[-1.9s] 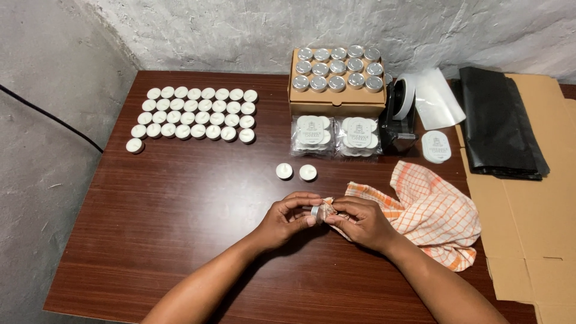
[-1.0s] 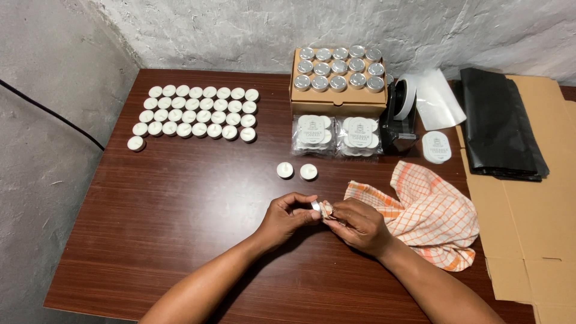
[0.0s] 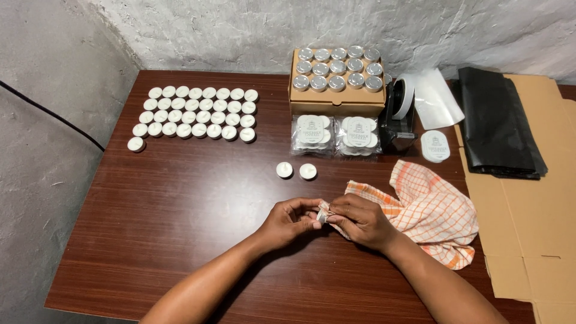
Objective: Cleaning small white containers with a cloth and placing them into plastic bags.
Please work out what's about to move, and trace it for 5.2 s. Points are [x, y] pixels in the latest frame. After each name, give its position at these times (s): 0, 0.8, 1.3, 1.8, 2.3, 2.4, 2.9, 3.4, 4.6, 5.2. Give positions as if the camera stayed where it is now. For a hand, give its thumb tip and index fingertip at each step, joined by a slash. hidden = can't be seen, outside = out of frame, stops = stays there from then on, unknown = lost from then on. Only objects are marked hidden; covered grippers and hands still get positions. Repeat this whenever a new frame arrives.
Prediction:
left hand: [322, 228]/[322, 201] [313, 211]/[317, 192] [318, 214]/[316, 194] [319, 216]/[317, 195] [320, 221]/[320, 197] [320, 221]/[319, 197] [318, 219]/[321, 197] [314, 211]/[317, 194] [320, 219]/[318, 197] [320, 224]/[318, 188]

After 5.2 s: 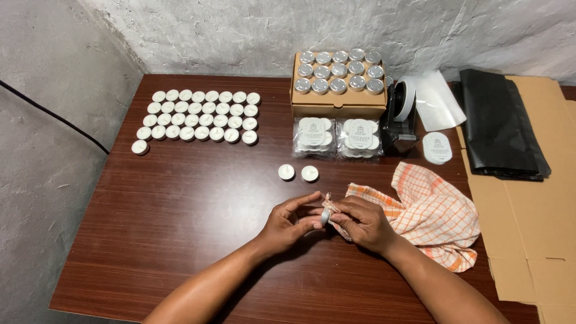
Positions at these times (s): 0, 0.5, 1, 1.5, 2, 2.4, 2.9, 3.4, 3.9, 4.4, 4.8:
white tealight candle in metal cup: [325, 217] [320, 214] [319, 211] [323, 216] [321, 215] [298, 190] [265, 169] stops
left hand: [321, 225]/[319, 189] [319, 220]/[321, 202] [317, 217]/[314, 200] [322, 223]/[324, 201] [319, 222]/[319, 195] [297, 200]/[290, 176] [267, 175]/[261, 158] [268, 179]/[263, 157] [204, 156]/[200, 149] [154, 159]/[119, 154] [152, 151]/[118, 152]
right hand: [333, 214]/[328, 203] [329, 221]/[330, 207] [328, 224]/[327, 220] [332, 223]/[326, 214] [331, 217]/[329, 207] [331, 211]/[330, 202] [333, 208]/[332, 199] [333, 210]/[331, 200] [332, 216]/[333, 203] stops

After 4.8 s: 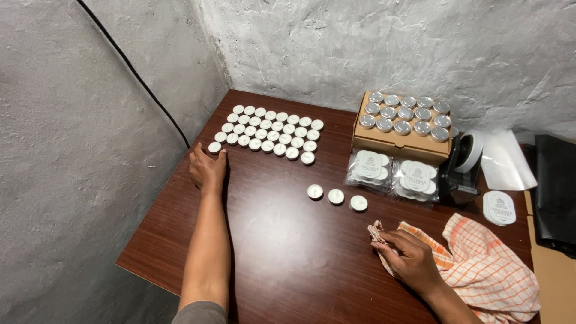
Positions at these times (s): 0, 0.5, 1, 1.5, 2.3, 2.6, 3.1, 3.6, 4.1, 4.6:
white tealight candle in metal cup: [214, 147] [215, 147] [216, 148] [211, 149] [314, 173] [349, 211] [367, 242] [369, 246] [373, 245] [368, 237]
orange and white checkered cloth: [478, 268] [479, 269] [478, 268] [479, 270] [493, 277] [493, 276] [488, 272] stops
left hand: [224, 151]/[198, 146] [224, 150]/[200, 145] [225, 148]/[209, 146] [217, 150]/[205, 149] [316, 183]/[310, 162] [350, 233]/[348, 206] [366, 252]/[369, 228] [366, 254]/[369, 226] [367, 250]/[376, 233] [364, 245]/[367, 225]
right hand: [374, 249]/[377, 236] [374, 248]/[377, 233] [376, 249]/[376, 234] [374, 248]/[378, 234] [382, 239]/[382, 229] [384, 240]/[382, 228] [378, 253]/[374, 243] [382, 247]/[375, 240] [382, 242]/[372, 231] [378, 246]/[374, 238]

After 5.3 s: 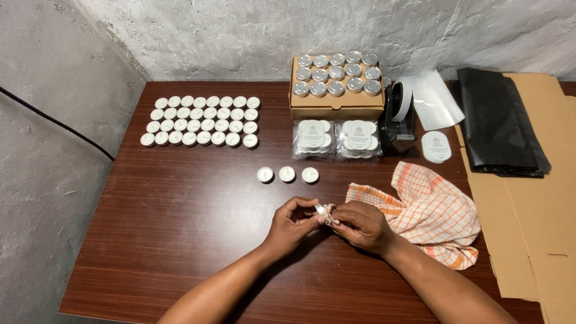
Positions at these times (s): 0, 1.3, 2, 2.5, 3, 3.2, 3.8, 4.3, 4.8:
right hand: [330, 223]/[328, 217] [335, 210]/[327, 203] [332, 217]/[328, 205] [332, 219]/[330, 209] [332, 221]/[324, 216] [330, 219]/[324, 214] [335, 210]/[327, 200] [330, 214]/[325, 203] [328, 221]/[327, 212]

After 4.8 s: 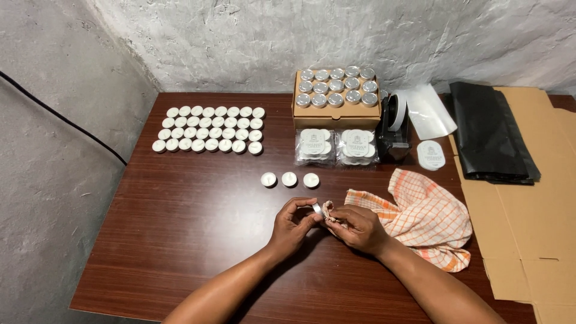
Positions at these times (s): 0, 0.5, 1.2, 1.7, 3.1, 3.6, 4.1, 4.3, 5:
white tealight candle in metal cup: [318, 211] [321, 213] [323, 218] [325, 218] [322, 217] [275, 181] [243, 171] [247, 175] [248, 179]
orange and white checkered cloth: [421, 218] [424, 211] [411, 214] [409, 215] [402, 217] [402, 218] [417, 221] stops
left hand: [320, 216]/[315, 202] [323, 219]/[320, 201] [324, 222]/[320, 196] [322, 224]/[325, 206] [325, 223]/[322, 205] [280, 187]/[271, 171] [248, 178]/[239, 158] [252, 182]/[245, 161] [255, 188]/[250, 166]
right hand: [328, 222]/[328, 214] [330, 223]/[323, 215] [333, 216]/[323, 208] [333, 213]/[324, 206] [334, 217]/[330, 211] [331, 218]/[326, 212] [334, 212]/[330, 206] stops

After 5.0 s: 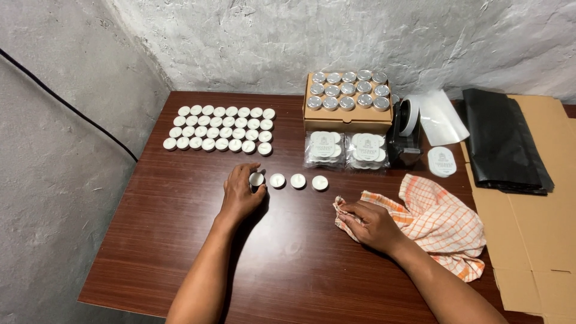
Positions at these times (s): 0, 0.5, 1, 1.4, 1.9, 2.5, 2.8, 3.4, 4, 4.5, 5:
orange and white checkered cloth: [434, 226] [436, 224] [457, 228] [447, 235] stops
clear plastic bag: [442, 118] [442, 118] [442, 118] [442, 118] [442, 118] [439, 117] [438, 117] [447, 121] [430, 145] [333, 193] [313, 236]
left hand: [263, 188]/[259, 166] [320, 229]/[324, 217] [308, 217]/[305, 215] [306, 213]/[307, 213] [305, 212]/[306, 212] [305, 212]/[306, 210] [305, 212]/[307, 210] [306, 211]/[307, 209] [305, 212]/[305, 213] [291, 200]/[297, 195] [299, 221]/[304, 204]
right hand: [341, 215]/[338, 209] [344, 223]/[344, 219] [364, 204]/[376, 212] [378, 194]/[384, 199] [441, 139]/[445, 137] [458, 133]/[455, 132] [452, 137]/[451, 134] [460, 139]/[455, 144] [453, 132]/[450, 128] [364, 167]/[361, 165] [322, 202]/[320, 202]

